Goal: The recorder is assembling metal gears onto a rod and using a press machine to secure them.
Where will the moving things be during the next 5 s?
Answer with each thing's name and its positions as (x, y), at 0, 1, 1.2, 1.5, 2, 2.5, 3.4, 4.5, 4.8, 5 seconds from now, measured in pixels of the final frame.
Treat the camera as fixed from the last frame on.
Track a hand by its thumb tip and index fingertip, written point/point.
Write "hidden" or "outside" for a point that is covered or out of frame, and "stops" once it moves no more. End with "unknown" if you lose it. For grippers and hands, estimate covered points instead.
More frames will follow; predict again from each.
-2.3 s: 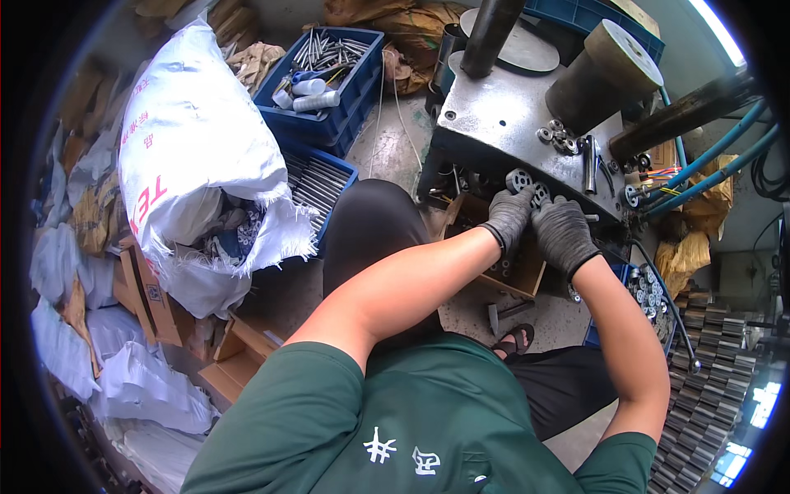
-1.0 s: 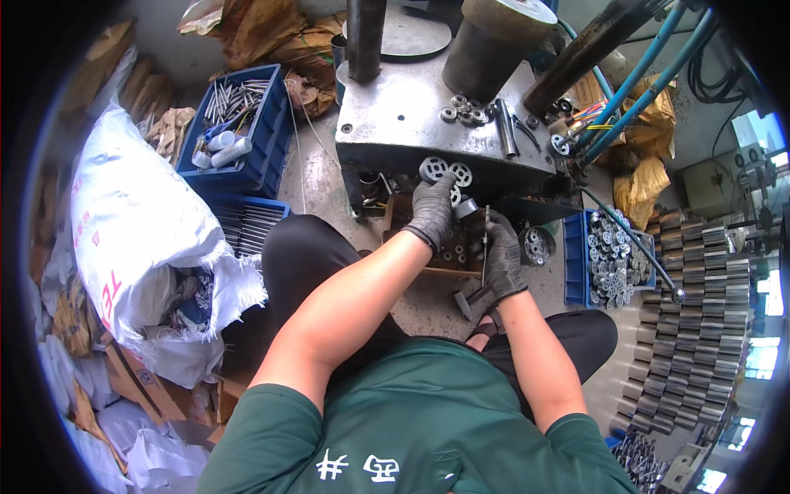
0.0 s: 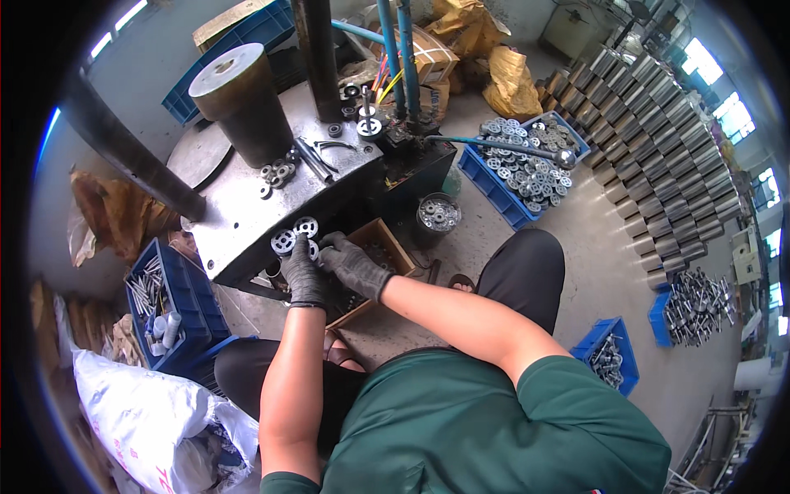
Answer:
steel rod with bearing: hidden (361, 207) (360, 200) (361, 195) (360, 195) (348, 197) (204, 53) (206, 44) (209, 40) (213, 38)
perforated metal gear: (327, 251) (335, 76) (307, 49) (253, 50) (225, 62) stops
steel sleeve tube: (314, 161) (314, 161) (314, 161) (312, 163) (311, 163) (329, 148) (152, 38) (191, 4) (196, 2) outside
blue press lever with ball knob: (506, 146) (506, 146) (506, 146) (506, 146) (506, 146) (477, 143) (457, 84) (473, 152) (479, 171) (478, 170)
left hand: (298, 233)/(298, 232) (384, 223)/(387, 220) (380, 211)/(384, 207) (365, 196)/(368, 187) (368, 197)/(372, 195) (356, 204)/(344, 186) (201, 43)/(187, 39) (216, 41)/(210, 38) (216, 38)/(218, 42) (218, 36)/(219, 38)
right hand: (317, 254)/(323, 247) (328, 95)/(338, 69) (305, 55)/(321, 33) (256, 57)/(270, 40) (246, 57)/(255, 42) (522, 158)/(520, 143) (430, 0)/outside (516, 205)/(506, 185) (519, 235)/(520, 231) (520, 230)/(526, 228)

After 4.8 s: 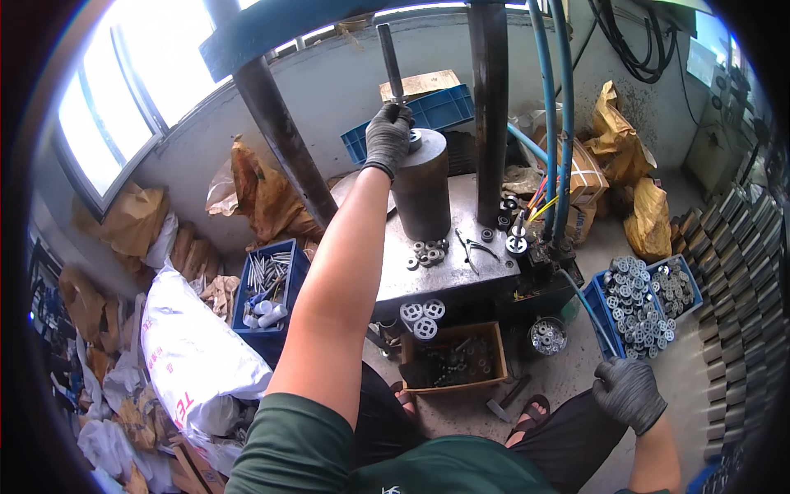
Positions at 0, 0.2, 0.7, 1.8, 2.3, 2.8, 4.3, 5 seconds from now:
steel rod with bearing: (400, 106) (404, 105) (403, 103) (404, 109) (407, 110) (408, 119) stops
steel sleeve tube: (390, 61) (393, 59) (393, 58) (395, 70) (397, 71) (400, 74) stops
blue press lever with ball knob: (592, 315) (591, 314) (591, 312) (603, 267) (593, 306) (593, 311) (596, 309) (605, 232)
right hand: (601, 381)/(604, 378) (603, 377)/(609, 378) (605, 373)/(612, 372) (642, 237)/(638, 214) (613, 368)/(611, 359) (609, 376)/(610, 372) (617, 362)/(612, 351) (619, 145)/(621, 139)

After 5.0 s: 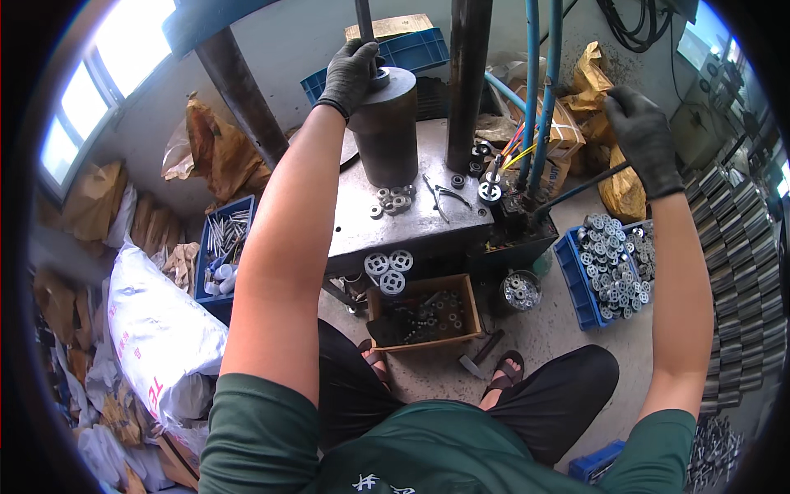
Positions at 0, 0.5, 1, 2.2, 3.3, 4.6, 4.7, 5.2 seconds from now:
steel rod with bearing: (373, 64) (407, 114) (441, 261) (446, 260) (284, 208) (295, 204) stops
perforated metal gear: (379, 79) (411, 117) (449, 269) (459, 279) (301, 204) (313, 198) stops
steel sleeve tube: (364, 20) (359, 38) (427, 211) stops
blue press lever with ball knob: (586, 185) (584, 178) (576, 240) (590, 250) stops
left hand: (375, 45)/(377, 45) (400, 92)/(397, 77) (440, 231)/(442, 236) (462, 278)/(459, 254) (266, 207)/(271, 209) (321, 193)/(308, 198) (321, 184)/(308, 191) (374, 165)/(376, 167)
right hand: (609, 97)/(609, 92) (600, 94)/(608, 95) (609, 239)/(610, 229) (479, 279)/(454, 289) (450, 287)/(432, 281) (453, 327)/(451, 317) (453, 323)/(454, 318) (430, 328)/(429, 310)

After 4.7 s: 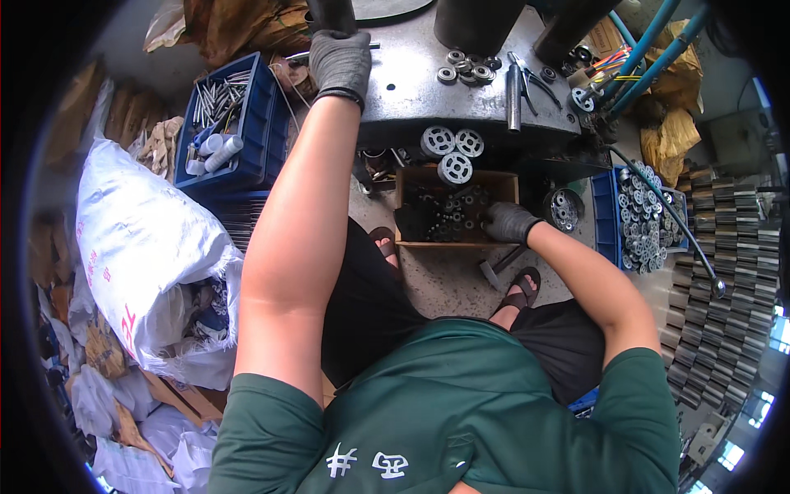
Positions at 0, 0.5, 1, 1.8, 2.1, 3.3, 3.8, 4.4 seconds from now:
steel rod: hidden hidden hidden hidden hidden (274, 91) (550, 208) (549, 194)
small steel bearing: hidden hidden hidden hidden hidden (609, 140) (573, 162) (560, 169)
left hand: (371, 32)/(347, 39) (473, 19)/(466, 25) (473, 82)/(468, 69) (307, 146)/(309, 140) (288, 212)/(286, 211) (305, 115)/(309, 88) (546, 235)/(549, 210) (538, 235)/(537, 213)
right hand: (487, 226)/(486, 221) (455, 225)/(455, 204) (474, 214)/(473, 202) (578, 225)/(561, 205) (581, 232)/(572, 222) (616, 158)/(609, 138) (582, 173)/(575, 148) (576, 166)/(556, 156)

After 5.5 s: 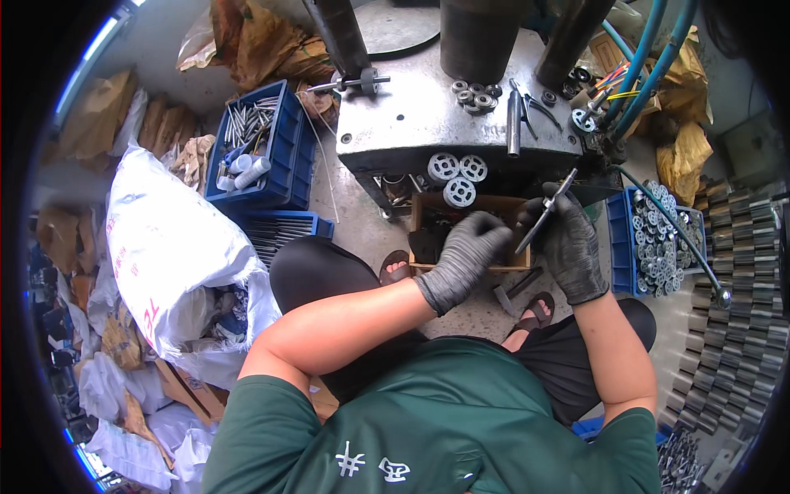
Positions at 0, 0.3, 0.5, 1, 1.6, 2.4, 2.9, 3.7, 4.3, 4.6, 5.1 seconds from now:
blue press lever with ball knob: (676, 227) (676, 227) (676, 227) (676, 227) (676, 227) (676, 227) (676, 227) (676, 227) (676, 227) (676, 227) (657, 204)
steel rod: (546, 211) (504, 198) (475, 190) hidden hidden hidden (540, 245) (531, 197) (537, 189) (542, 193) (528, 197)
small steel bearing: (549, 205) (523, 204) hidden hidden hidden hidden hidden (531, 197) (535, 177) (540, 176) (526, 173)
perforated metal gear: (459, 193) (459, 193) (464, 190) hidden hidden (493, 199) (556, 209) (602, 42) outside stops
left hand: (507, 234)/(503, 228) (443, 173)/(445, 174) (455, 167)/(467, 168) (464, 160)/(475, 165) (464, 165)/(450, 169) (462, 157)/(453, 167) (533, 254)/(537, 229) (539, 241)/(544, 235) (545, 218)/(547, 216) (546, 203)/(549, 192) (536, 191)/(530, 160)
right hand: (561, 199)/(541, 190) (512, 203)/(511, 186) (491, 195)/(492, 187) (471, 194)/(470, 182) (460, 218)/(469, 190) (488, 212)/(503, 197) (549, 234)/(551, 194) (599, 58)/(603, 36) outside outside (686, 214)/(685, 204)

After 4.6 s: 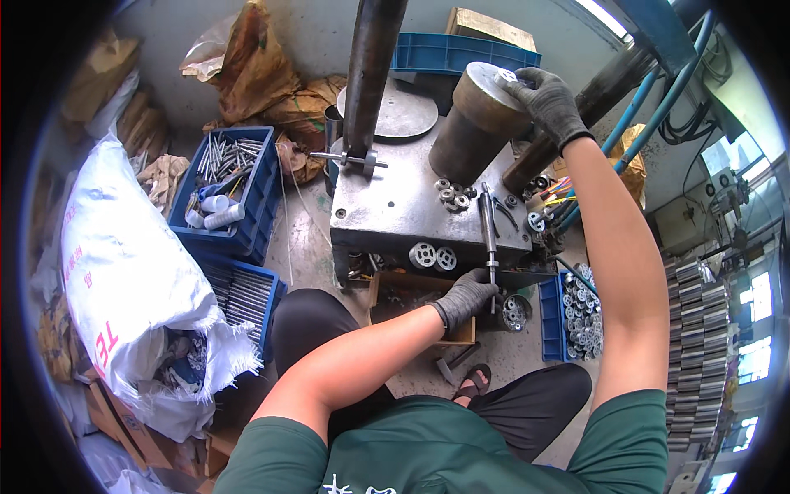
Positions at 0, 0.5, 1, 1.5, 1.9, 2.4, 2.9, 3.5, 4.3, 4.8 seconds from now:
steel sleeve tube: (488, 222) (482, 223) (485, 182) outside outside outside outside (511, 4) (511, 7) (506, 11)
blue press lever with ball knob: (580, 278) (596, 287) (628, 293) (622, 259) (618, 257) (623, 276) (604, 289) (587, 312) stops
steel rod: (492, 279) (480, 282) (479, 267) (497, 52) (487, 50) (493, 56) (503, 47) stops
small steel bearing: (492, 264) (481, 261) (481, 246) (486, 31) (490, 28) (504, 30) (509, 36) (511, 40) (512, 39) (506, 43)
left hand: (496, 287)/(498, 278) (489, 278)/(484, 250) (485, 264)/(481, 221) (497, 41)/(492, 24) (498, 36)/(494, 22) (509, 45)/(501, 29) (514, 55)/(506, 45) (514, 55)/(506, 53) stops
right hand: (509, 83)/(519, 78) (615, 292)/(615, 285) (650, 282)/(657, 269) (652, 195)/(656, 193) (650, 207)/(649, 203) (647, 250)/(649, 243) (608, 326)/(610, 309) (589, 367)/(589, 359) (591, 362)/(592, 359) (595, 361)/(596, 357)

